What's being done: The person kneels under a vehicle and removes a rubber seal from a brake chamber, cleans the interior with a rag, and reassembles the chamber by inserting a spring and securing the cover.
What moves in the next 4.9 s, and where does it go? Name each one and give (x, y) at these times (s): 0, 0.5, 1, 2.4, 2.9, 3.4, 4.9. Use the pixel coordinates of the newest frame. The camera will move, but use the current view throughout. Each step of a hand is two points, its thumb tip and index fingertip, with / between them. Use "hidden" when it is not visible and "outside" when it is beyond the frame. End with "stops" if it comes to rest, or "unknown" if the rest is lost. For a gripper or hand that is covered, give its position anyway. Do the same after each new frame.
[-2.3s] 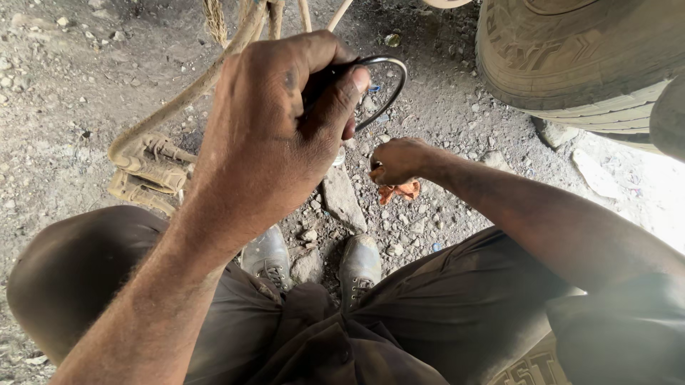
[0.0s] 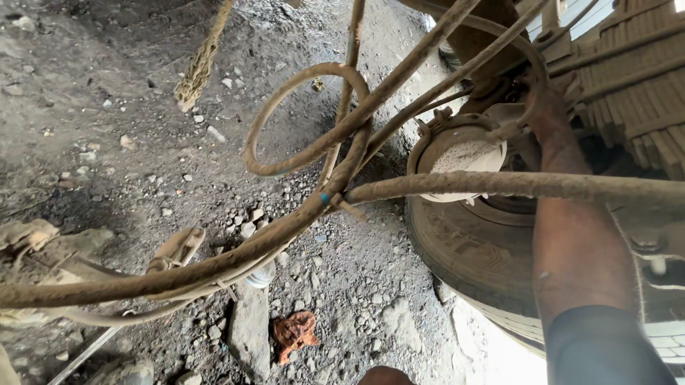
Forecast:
black rubber O-ring seal: hidden hidden hidden (264, 225) (254, 222) hidden (501, 357)
right hand: (533, 96)/(545, 59) (528, 98)/(540, 57) (591, 72)/(567, 74) unknown

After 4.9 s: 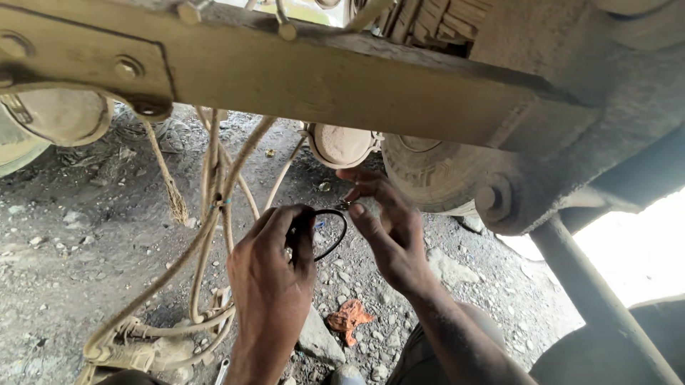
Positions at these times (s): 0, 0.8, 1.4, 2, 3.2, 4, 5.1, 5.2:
black rubber O-ring seal: (317, 235) (315, 237) (306, 237) (304, 234) (305, 225) (302, 234) (289, 215) (285, 216)
left hand: (307, 219)/(308, 213) (303, 221)/(302, 215) (284, 221)/(285, 213) (287, 221)/(289, 212) (269, 217)/(260, 201) (273, 224)/(272, 226) (262, 215)/(267, 221) (263, 214)/(269, 220)
right hand: (354, 210)/(346, 200) (335, 225)/(341, 211) (373, 209)/(353, 197) (342, 227)/(340, 208) (334, 226)/(334, 230) (334, 226)/(335, 215) (334, 233)/(339, 230) (337, 230)/(336, 224)

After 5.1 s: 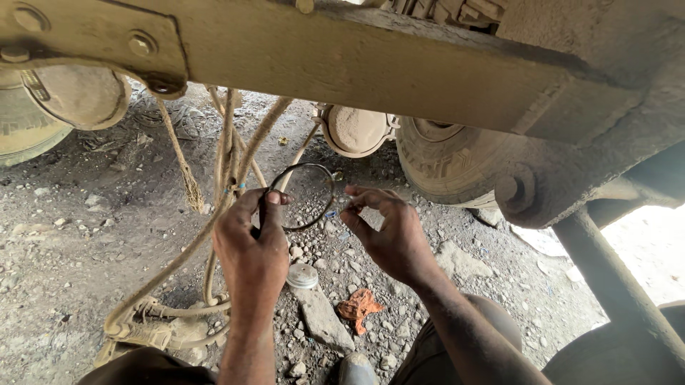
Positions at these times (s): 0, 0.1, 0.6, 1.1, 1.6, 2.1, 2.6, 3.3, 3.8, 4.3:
black rubber O-ring seal: (300, 198) (295, 199) (328, 216) (326, 218) (313, 214) (336, 232) (326, 213) (324, 212) (341, 224) (328, 210)
left hand: (272, 197)/(277, 203) (273, 196)/(279, 203) (322, 217)/(314, 208) (312, 206)/(313, 208) (284, 197)/(290, 199) (319, 224)/(323, 211) (295, 205)/(294, 188) (293, 203)/(300, 202) (325, 215)/(332, 203) (289, 198)/(293, 189)
right hand: (345, 217)/(349, 214) (348, 214)/(347, 209) (340, 208)/(340, 195) (349, 200)/(348, 200) (344, 216)/(336, 214) (345, 214)/(347, 211) (352, 204)/(349, 200) (362, 203)/(353, 196) (351, 207)/(348, 206) (359, 203)/(350, 209)

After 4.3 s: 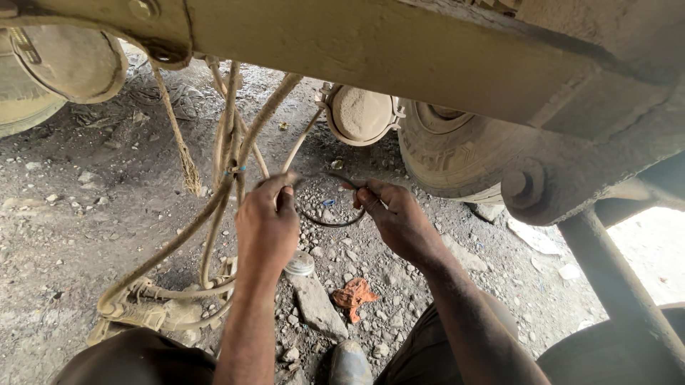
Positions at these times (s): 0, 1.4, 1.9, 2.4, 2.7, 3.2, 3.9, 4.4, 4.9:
black rubber O-ring seal: (329, 200) (306, 164) (325, 217) (299, 244) (297, 246) (300, 246) stops
round grooved metal piston: (300, 264) (300, 264) (300, 264) (300, 264) (300, 264) (300, 264) (300, 264) (300, 264) (322, 231)
left hand: (290, 186)/(294, 176) (269, 166)/(276, 168) (311, 209)/(317, 217) (289, 237)/(288, 237) (284, 242)/(286, 247) (288, 237)/(292, 241) (282, 249)/(278, 252) (283, 254)/(275, 259) (288, 246)/(286, 253)
right hand: (361, 194)/(352, 199) (345, 209)/(348, 198) (358, 189)/(359, 180) (361, 192)/(360, 175) (360, 195)/(360, 178) (355, 200)/(354, 182) (350, 199)/(348, 181) stops

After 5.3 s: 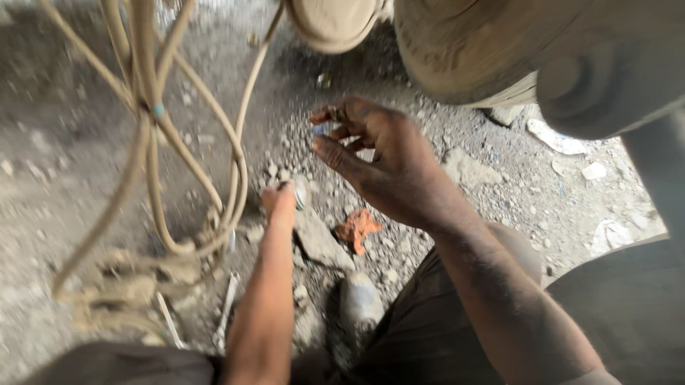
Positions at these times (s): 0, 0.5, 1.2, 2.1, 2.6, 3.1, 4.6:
black rubber O-ring seal: (299, 189) (308, 162) (253, 194) (191, 119) (220, 139) (226, 149) (194, 146)
round grooved metal piston: (294, 196) (316, 170) (202, 246) (100, 122) (111, 163) (123, 182) (51, 179)
left hand: (291, 178)/(288, 182) (296, 149)/(299, 149) (213, 186)/(234, 182) (121, 150)/(173, 128) (170, 164)/(190, 160) (181, 180)/(201, 177) (142, 169)/(169, 156)
right hand: (318, 147)/(318, 125) (343, 121)/(343, 74) (276, 155)/(281, 95) (254, 150)/(277, 115) (213, 193)/(201, 101) (233, 184)/(302, 69) (220, 244)/(210, 153)

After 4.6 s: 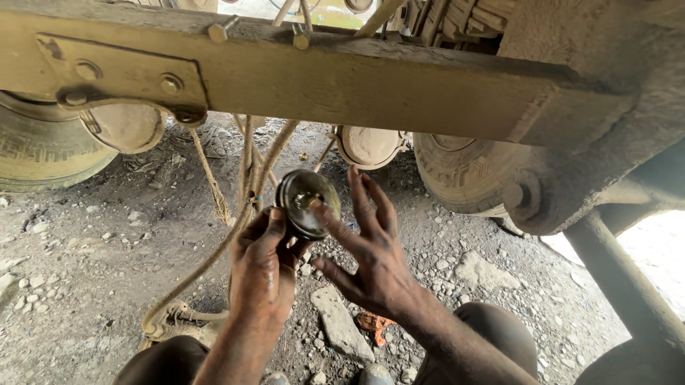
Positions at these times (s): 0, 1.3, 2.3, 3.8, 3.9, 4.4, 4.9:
black rubber O-ring seal: (307, 205) (306, 207) (317, 217) (338, 216) (339, 217) (338, 217) (326, 213)
round grooved metal piston: (309, 204) (308, 206) (319, 217) (340, 217) (341, 217) (340, 217) (328, 213)
left hand: (283, 216)/(291, 211) (277, 221)/(287, 212) (292, 227)/(304, 228) (321, 244)/(329, 240) (318, 245)/(328, 241) (318, 248)/(325, 240) (314, 244)/(319, 238)
right hand: (318, 260)/(318, 209) (316, 292)/(311, 222) (327, 273)/(317, 208) (336, 232)/(333, 207) (328, 239)/(327, 213) (333, 235)/(330, 205) (358, 221)/(358, 187)

